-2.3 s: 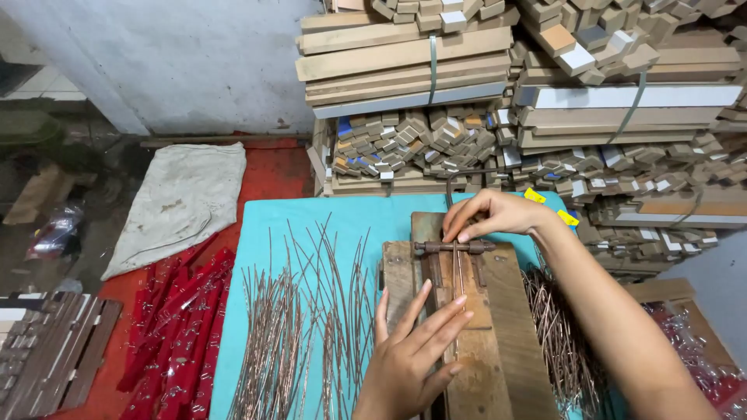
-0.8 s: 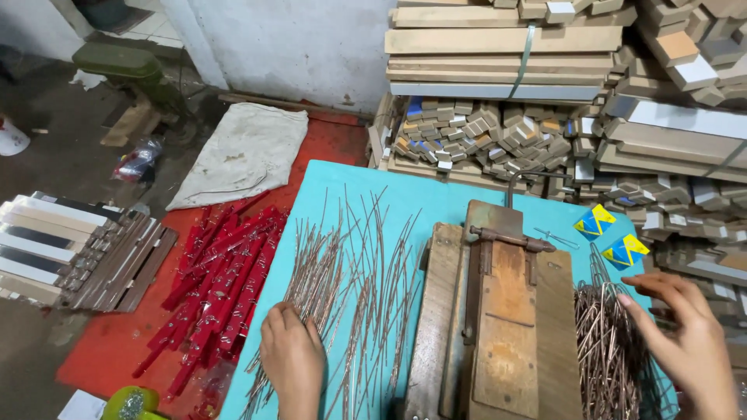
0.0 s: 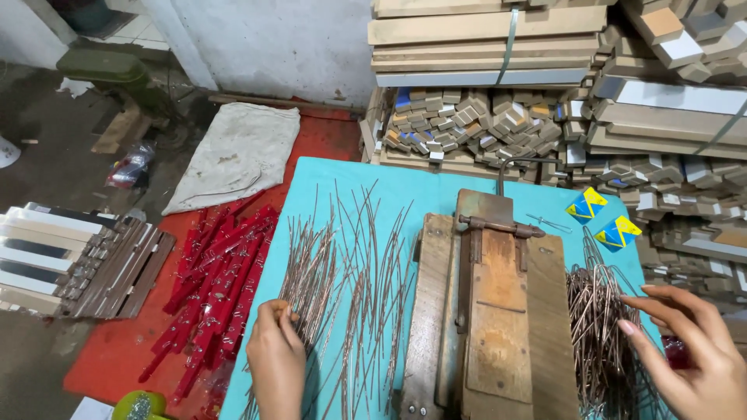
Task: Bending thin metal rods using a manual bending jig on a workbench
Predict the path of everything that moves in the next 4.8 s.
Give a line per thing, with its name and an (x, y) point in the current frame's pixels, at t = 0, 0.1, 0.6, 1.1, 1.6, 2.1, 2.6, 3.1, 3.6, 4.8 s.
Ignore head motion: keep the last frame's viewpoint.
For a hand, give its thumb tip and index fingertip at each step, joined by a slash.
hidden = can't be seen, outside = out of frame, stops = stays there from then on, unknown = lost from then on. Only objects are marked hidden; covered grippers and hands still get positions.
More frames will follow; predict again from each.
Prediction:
thin copper rods: hidden (305, 274) (436, 233) (655, 163) outside (700, 211) (652, 223) (610, 209) (559, 126) (507, 246)
left hand: (285, 316)/(287, 308) (287, 314)/(289, 296) (381, 282)/(386, 264) (394, 287)/(401, 267) (509, 277)/(512, 226) (532, 266)/(537, 253) (519, 278)/(526, 267) (504, 282)/(506, 268) (460, 293)/(471, 260) (508, 346)/(510, 279)
right hand: (626, 327)/(629, 300) (619, 331)/(621, 298) (506, 249)/(483, 202) (504, 174)/(495, 172) (626, 181)/(615, 183) (569, 238)/(571, 224) (544, 254)/(534, 232) (526, 237)/(524, 229) (529, 133)/(526, 138) (519, 157)/(527, 183)

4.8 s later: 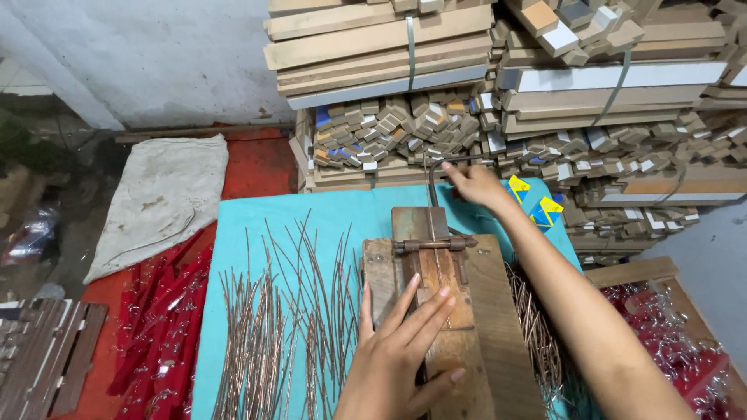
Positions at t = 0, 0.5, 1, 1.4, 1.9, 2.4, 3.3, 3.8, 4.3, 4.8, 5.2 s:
curved metal jig lever: (432, 169) (464, 63) (564, 247) (542, 305) (503, 98) (434, 177) (432, 170) stops
thin copper rods: (434, 239) (434, 239) (434, 239) (434, 239) (434, 239) (434, 239) (444, 257) (542, 216) (524, 245) stops
left hand: (464, 370)/(453, 300) (460, 357)/(445, 286) (472, 403)/(415, 296) (473, 403)/(455, 312) (467, 398)/(447, 307) (453, 377)/(443, 308) (446, 364)/(443, 306) (330, 377)/(290, 346) (319, 379)/(306, 355) (306, 372)/(304, 368) (301, 364)/(276, 335)
right hand: (442, 161)/(456, 183) (465, 81)/(461, 66) (604, 383)/(601, 368) (562, 400)/(553, 402) (530, 47)/(513, 74) (424, 176)/(429, 162) (441, 223)/(438, 226) (572, 183)/(564, 171) (555, 255)/(540, 246) (554, 287)/(554, 263) (555, 316)/(552, 287)

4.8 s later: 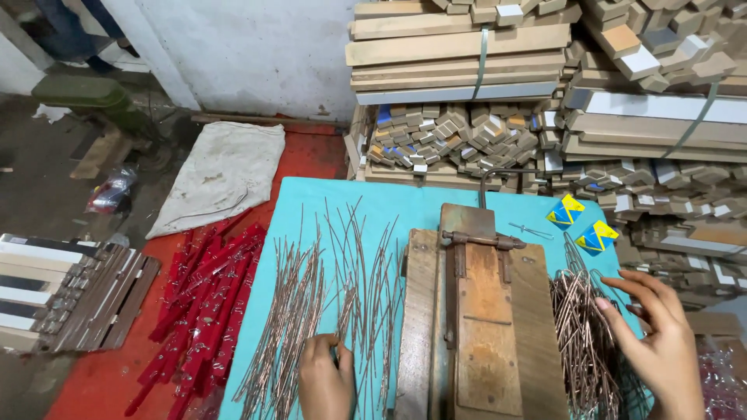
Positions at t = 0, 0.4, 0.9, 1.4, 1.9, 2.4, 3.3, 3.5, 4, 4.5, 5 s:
thin copper rods: (347, 309) (352, 298) (485, 242) (560, 233) (553, 228) (542, 223) (514, 198) (517, 200) (536, 176) (517, 161) (510, 171)
left hand: (338, 347)/(336, 343) (338, 335)/(320, 304) (450, 285)/(458, 264) (508, 272)/(510, 256) (504, 275)/(507, 258) (497, 274)/(502, 256) (491, 269)/(496, 250) (494, 271)/(499, 253) (483, 265)/(487, 234) (443, 303)/(451, 270) (437, 307)/(447, 280)
right hand: (601, 307)/(605, 284) (601, 329)/(602, 300) (513, 290)/(499, 229) (531, 243)/(531, 234) (526, 244)/(523, 230) (522, 235)/(522, 215) (506, 216)/(498, 196) (507, 222)/(500, 204) (518, 180)/(510, 171) (510, 153)/(505, 150) (503, 164)/(499, 162)

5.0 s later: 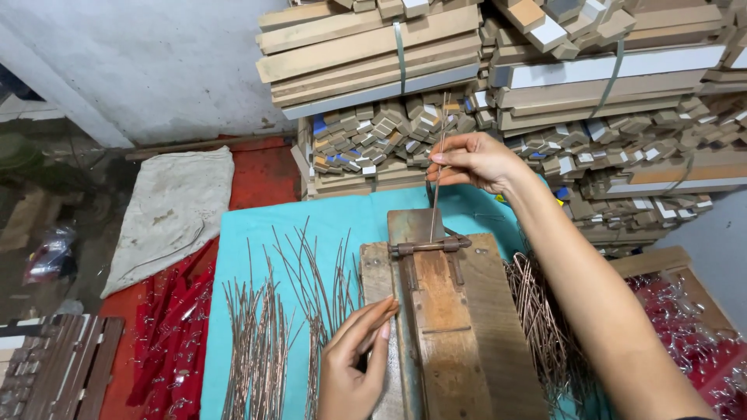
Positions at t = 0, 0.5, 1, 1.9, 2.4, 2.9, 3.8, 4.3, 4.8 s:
curved metal jig lever: (428, 184) (428, 184) (428, 173) (486, 118) (514, 200) (536, 264) (430, 167) stops
thin copper rods: (439, 167) (423, 231) (432, 278) (432, 278) (432, 278) (432, 278) (432, 278) (433, 276) (480, 199)
left hand: (386, 329)/(392, 298) (434, 350)/(433, 298) (452, 363)/(446, 303) (450, 353)/(413, 286) (466, 403)/(447, 319) (462, 406)/(444, 320) (447, 393)/(439, 320) (450, 386)/(438, 316) (301, 395)/(277, 362)
right hand: (435, 159)/(431, 156) (418, 222)/(412, 222) (439, 168)/(442, 178) (509, 147)/(535, 87) unknown

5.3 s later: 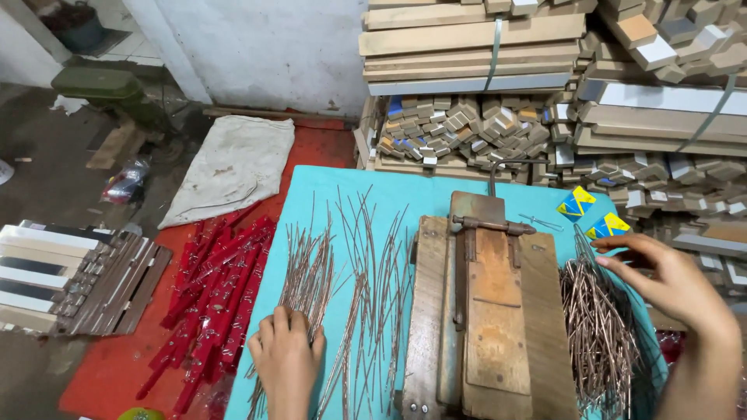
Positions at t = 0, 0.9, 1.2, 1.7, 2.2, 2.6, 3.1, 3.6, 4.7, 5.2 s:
curved metal jig lever: (493, 170) (493, 170) (493, 170) (493, 170) (493, 170) (493, 170) (493, 170) (493, 170) (586, 43) (617, 247)
thin copper rods: hidden (333, 284) (509, 236) (621, 222) (598, 220) (620, 128) (541, 126) (505, 199) (559, 181) (559, 181)
left hand: (320, 332)/(300, 321) (333, 319)/(337, 313) (453, 289)/(459, 287) (552, 256)/(549, 240) (534, 259)/(539, 249) (514, 245)/(519, 215) (454, 278)/(466, 261) (500, 323)/(497, 272) (509, 335)/(510, 274) (514, 352)/(480, 261)
right hand: (604, 267)/(593, 252) (580, 338)/(567, 311) (528, 314)/(515, 263) (570, 231)/(565, 225) (554, 243)/(551, 227) (557, 173)/(550, 169) (515, 144)/(509, 144) (490, 203)/(485, 204) (599, 46)/(597, 25) (614, 384)/(638, 360)

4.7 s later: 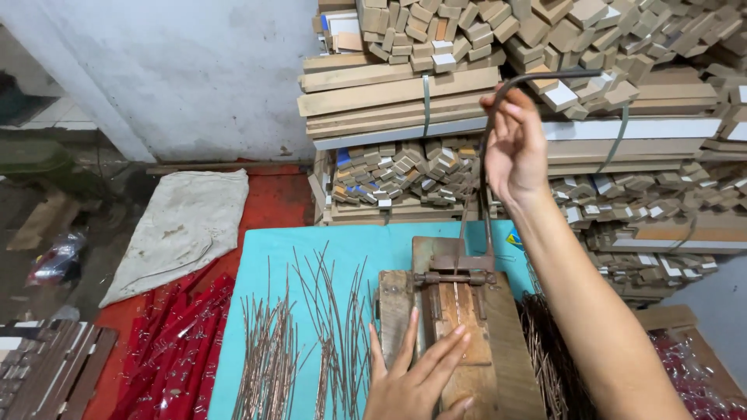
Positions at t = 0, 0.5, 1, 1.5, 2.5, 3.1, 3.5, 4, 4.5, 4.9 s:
curved metal jig lever: (495, 105) (561, 279) (547, 336) (525, 142) (449, 211) stops
thin copper rods: (456, 274) (456, 274) (456, 274) (456, 274) (460, 303) (529, 254) (530, 286) (533, 289) hidden hidden
thin copper rods: hidden hidden hidden hidden hidden hidden hidden (266, 363) (387, 291) (534, 270)
left hand: (475, 397)/(466, 332) (483, 415)/(435, 324) outside/(469, 356) (466, 404)/(462, 352) (459, 389)/(461, 349) (301, 418)/(277, 386) (293, 419)/(268, 417) (272, 415)/(271, 416) (366, 369)/(372, 361) (480, 313)/(485, 303)
right hand: (506, 110)/(501, 91) outside/(599, 394) outside (601, 99)/(552, 140) (460, 272)/(449, 272) (554, 213)/(543, 206) (550, 298)/(539, 288) (555, 360)/(549, 330) (518, 382)/(503, 345) (503, 295)/(496, 279)

